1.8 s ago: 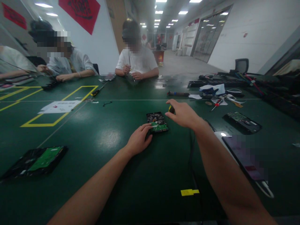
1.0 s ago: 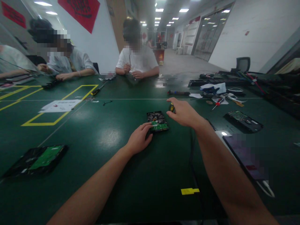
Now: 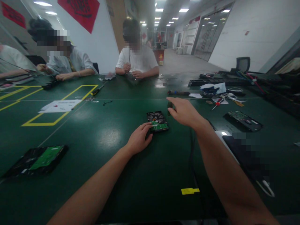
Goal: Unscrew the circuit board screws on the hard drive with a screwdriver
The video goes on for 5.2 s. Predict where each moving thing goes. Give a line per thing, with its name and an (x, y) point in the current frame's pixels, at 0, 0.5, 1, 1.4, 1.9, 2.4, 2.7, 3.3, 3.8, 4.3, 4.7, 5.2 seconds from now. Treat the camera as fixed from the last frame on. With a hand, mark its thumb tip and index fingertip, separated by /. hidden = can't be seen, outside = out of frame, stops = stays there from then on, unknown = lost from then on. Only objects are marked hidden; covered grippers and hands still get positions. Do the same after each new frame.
left hand: (151, 135)/(154, 126) (152, 135)/(154, 126) (151, 135)/(154, 126) (151, 134)/(154, 126) (184, 150)/(190, 145) unknown
right hand: (169, 109)/(166, 99) (168, 108)/(168, 103) (168, 108)/(168, 103) (170, 110)/(167, 102) (169, 108)/(167, 100) (173, 108)/(170, 99) (173, 108)/(170, 101) (171, 110)/(169, 106) (172, 110)/(170, 106) (173, 110)/(170, 106) (172, 110)/(170, 105) (170, 110)/(165, 106)

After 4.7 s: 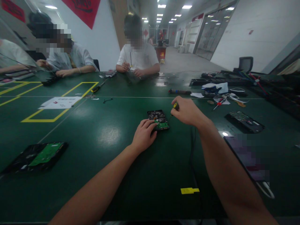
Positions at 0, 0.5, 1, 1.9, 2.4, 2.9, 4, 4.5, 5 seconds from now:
right hand: (174, 108)/(172, 104) (172, 109)/(167, 104) (171, 105)/(167, 101) (169, 106)/(166, 98) (170, 113)/(175, 95) (171, 114)/(177, 97) (173, 115)/(178, 101) (178, 111)/(177, 100) (176, 107)/(175, 101)

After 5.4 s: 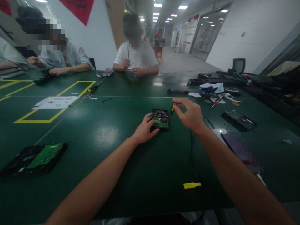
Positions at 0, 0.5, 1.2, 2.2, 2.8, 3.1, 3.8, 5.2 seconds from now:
right hand: (175, 106)/(173, 102) (174, 108)/(174, 101) (174, 111)/(173, 101) (175, 111)/(174, 101) (176, 111)/(175, 101) (173, 110)/(174, 102) stops

